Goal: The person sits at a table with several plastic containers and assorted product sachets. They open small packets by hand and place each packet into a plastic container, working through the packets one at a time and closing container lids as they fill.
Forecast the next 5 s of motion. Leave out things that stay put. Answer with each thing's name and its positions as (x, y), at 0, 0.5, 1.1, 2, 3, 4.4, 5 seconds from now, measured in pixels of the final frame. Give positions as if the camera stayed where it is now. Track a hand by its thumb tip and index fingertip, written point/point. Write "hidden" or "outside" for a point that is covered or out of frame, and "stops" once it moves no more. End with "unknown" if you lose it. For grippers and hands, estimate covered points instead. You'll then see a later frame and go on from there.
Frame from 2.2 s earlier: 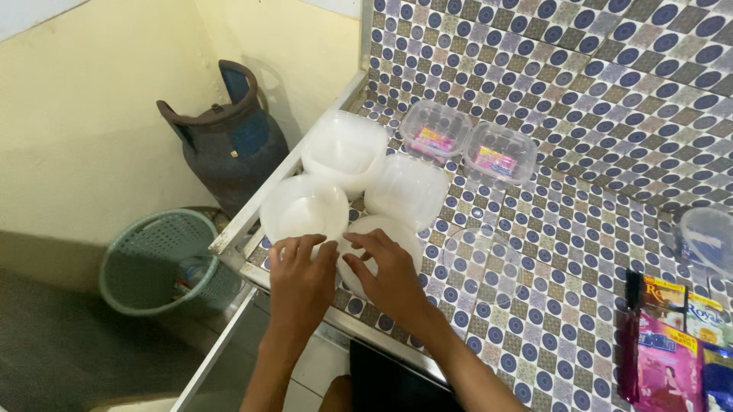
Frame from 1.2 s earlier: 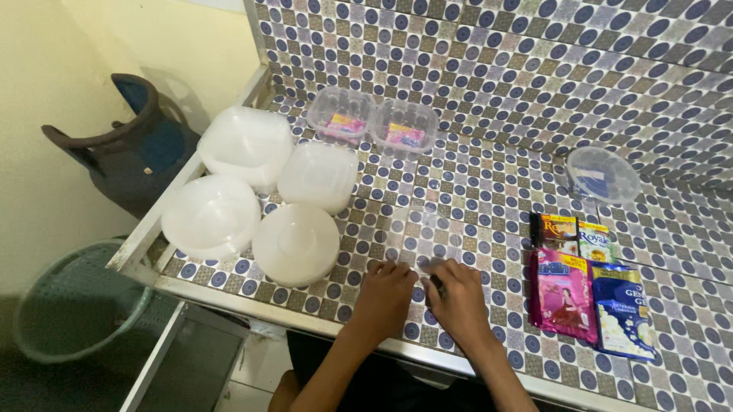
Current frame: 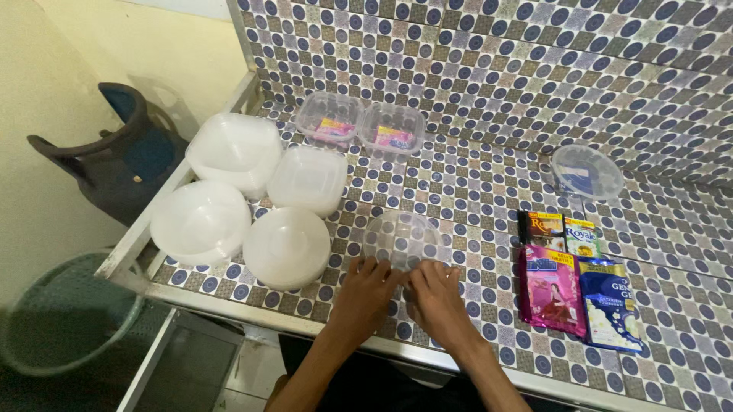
clear round lid: (402, 241) (346, 236) (294, 240) (276, 239) stops
clear square container: (392, 130) (392, 130) (392, 130) (392, 130) (393, 133) (437, 193) (432, 206)
clear square lid: (392, 125) (392, 125) (392, 125) (392, 125) (393, 128) (438, 189) (434, 202)
pink sachet with yellow top strip: (394, 137) (394, 137) (394, 137) (394, 137) (394, 137) (436, 199) (431, 213)
left hand: (382, 293)/(400, 273) (344, 292)/(349, 280) (305, 291)/(306, 282) (381, 255)/(382, 246) (409, 190)/(407, 149) (447, 242)/(451, 229) (430, 259)/(437, 248)
right hand: (413, 303)/(410, 281) (369, 296)/(360, 280) (330, 289)/(314, 277) (393, 261)/(387, 249) (405, 174)/(404, 132) (460, 253)/(460, 232) (454, 268)/(460, 235)

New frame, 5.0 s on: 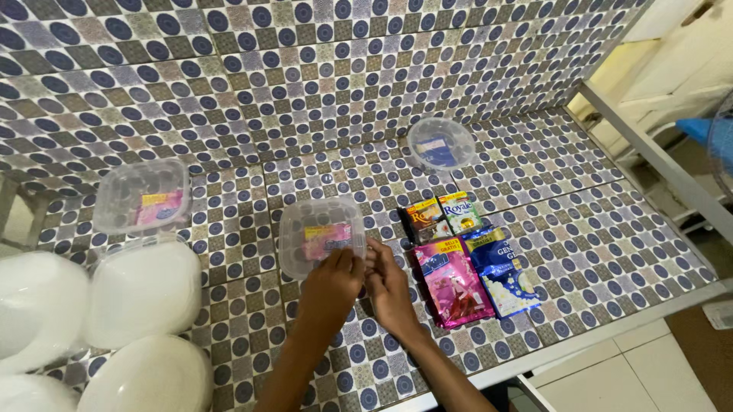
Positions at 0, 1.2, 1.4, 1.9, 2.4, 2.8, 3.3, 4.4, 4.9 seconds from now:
clear square container: (322, 239) (317, 242) (314, 249) (314, 260) (316, 266) (325, 285) (332, 298) stops
clear square lid: (322, 235) (316, 240) (313, 247) (313, 258) (314, 263) (324, 280) (331, 291) stops
pink sachet with yellow top strip: (326, 240) (321, 244) (318, 253) (318, 263) (321, 268) (333, 285) (339, 297) (337, 302) (348, 305)
left hand: (349, 278)/(351, 264) (339, 282)/(339, 263) (345, 281)/(339, 270) (355, 289)/(345, 279) (342, 307)/(338, 296) (359, 320)/(343, 297) (351, 339)/(338, 293) (350, 334)/(342, 315) (361, 308)/(352, 293)
right hand: (375, 275)/(367, 241) (360, 271)/(359, 243) (355, 271)/(353, 249) (360, 283)/(351, 255) (361, 279)/(352, 263) (365, 306)/(367, 267) (371, 292)/(367, 270) (370, 309)/(369, 294) (375, 311)/(376, 288)

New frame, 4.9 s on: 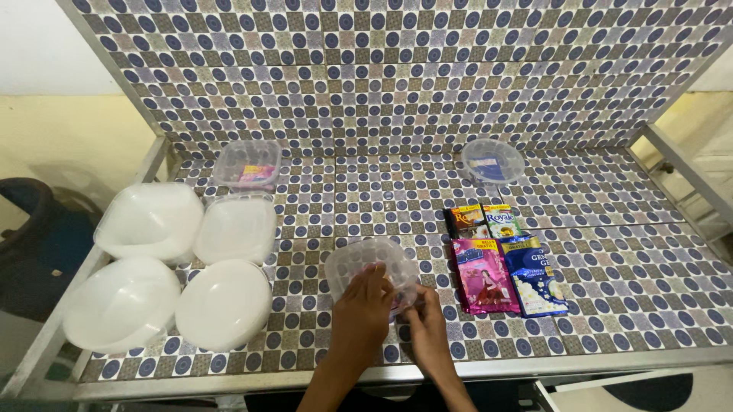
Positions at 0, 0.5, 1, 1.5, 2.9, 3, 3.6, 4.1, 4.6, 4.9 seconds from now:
clear square container: (371, 278) (373, 277) (375, 285) (376, 282) (389, 281) (392, 281) (397, 277) (392, 271) stops
clear square lid: (371, 275) (373, 273) (375, 281) (376, 276) (324, 263) (324, 269) (311, 276) stops
pink sachet with yellow top strip: (381, 286) (378, 280) (384, 293) (387, 293) (386, 294) (392, 292) (412, 277) (418, 277) (429, 288) (431, 284)
left hand: (392, 294)/(386, 279) (388, 319)/(388, 295) (397, 327)/(394, 286) (398, 301)/(393, 285) (306, 273)/(293, 257) (309, 280)/(296, 266) (388, 282)/(378, 251) (411, 272)/(407, 272) (416, 276)/(422, 276) (426, 284)/(427, 276)
right hand: (405, 307)/(409, 288) (415, 301)/(410, 303) (416, 298)/(422, 264) (411, 303)/(412, 282) (399, 281)/(403, 271) (404, 280)/(409, 274) (421, 264)/(409, 258) (427, 257)/(431, 234) (437, 283)/(448, 290) (443, 270)/(446, 284)

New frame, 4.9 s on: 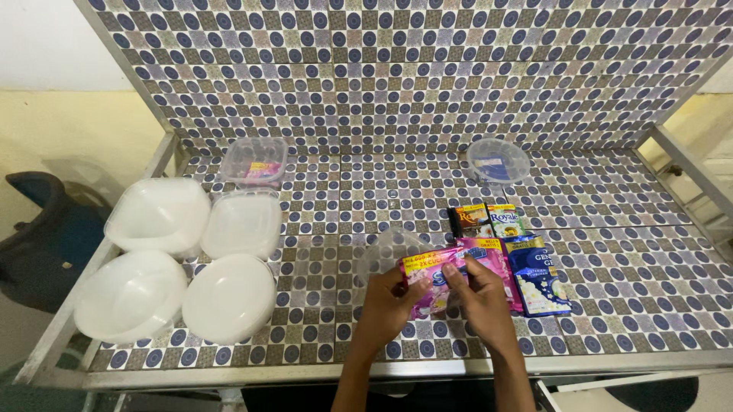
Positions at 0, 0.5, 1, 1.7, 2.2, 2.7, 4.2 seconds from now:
clear square container: (395, 267) (395, 267) (395, 267) (395, 267) (395, 267) (395, 267) (410, 282)
pink sachet with yellow top strip: (434, 283) (419, 277) (426, 265) (450, 286) (486, 301) (491, 293) (488, 271)
left hand: (429, 283)/(430, 275) (405, 272)/(406, 271) (414, 292)/(408, 279) (431, 315)/(427, 297) (464, 333)/(461, 305) (468, 334)/(461, 300) (392, 338)/(404, 324)
right hand: (446, 269)/(449, 283) (423, 292)/(419, 278) (442, 283)/(432, 275) (461, 307)/(465, 291) (498, 327)/(504, 300) (510, 311)/(517, 292) (437, 311)/(436, 299)

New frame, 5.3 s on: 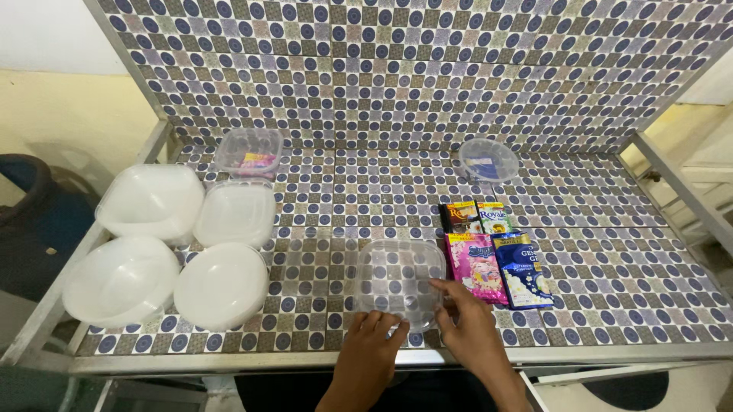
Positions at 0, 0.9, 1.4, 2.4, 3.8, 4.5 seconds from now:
clear square container: (400, 284) (377, 262) (325, 239) (187, 180) (153, 198) (153, 198)
clear square lid: (310, 262) (310, 262) (310, 262) (310, 262) (310, 262) (324, 255)
left hand: (390, 346)/(405, 325) (376, 319)/(381, 301) (311, 308)/(324, 278) (228, 234)/(232, 206) (272, 244)/(267, 221) (343, 272)/(344, 252)
right hand: (439, 311)/(433, 280) (423, 289)/(419, 277) (386, 247)/(375, 237) (254, 223)/(251, 184) (277, 246)/(272, 227) (350, 277)/(346, 257)

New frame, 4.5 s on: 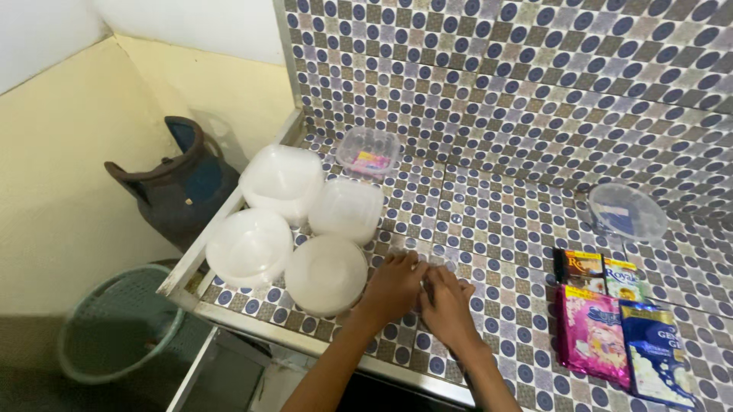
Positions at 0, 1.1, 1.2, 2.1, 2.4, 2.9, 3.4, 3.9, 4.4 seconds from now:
clear square lid: (416, 270) (472, 287) (473, 288) (466, 284) (468, 285) (428, 243) (356, 210) stops
left hand: (418, 287)/(424, 267) (443, 307)/(435, 276) (437, 303)/(434, 276) (470, 336)/(472, 322) (448, 334)/(467, 313) (410, 290)/(417, 273) (364, 259)/(359, 248) (356, 262)/(356, 250) (369, 252)/(368, 236)
right hand: (424, 294)/(424, 273) (460, 320)/(490, 288) (463, 320)/(494, 289) (476, 337)/(474, 308) (476, 338)/(475, 320) (429, 295)/(429, 277) (378, 255)/(374, 240) (361, 246)/(356, 232) (374, 252)/(365, 233)

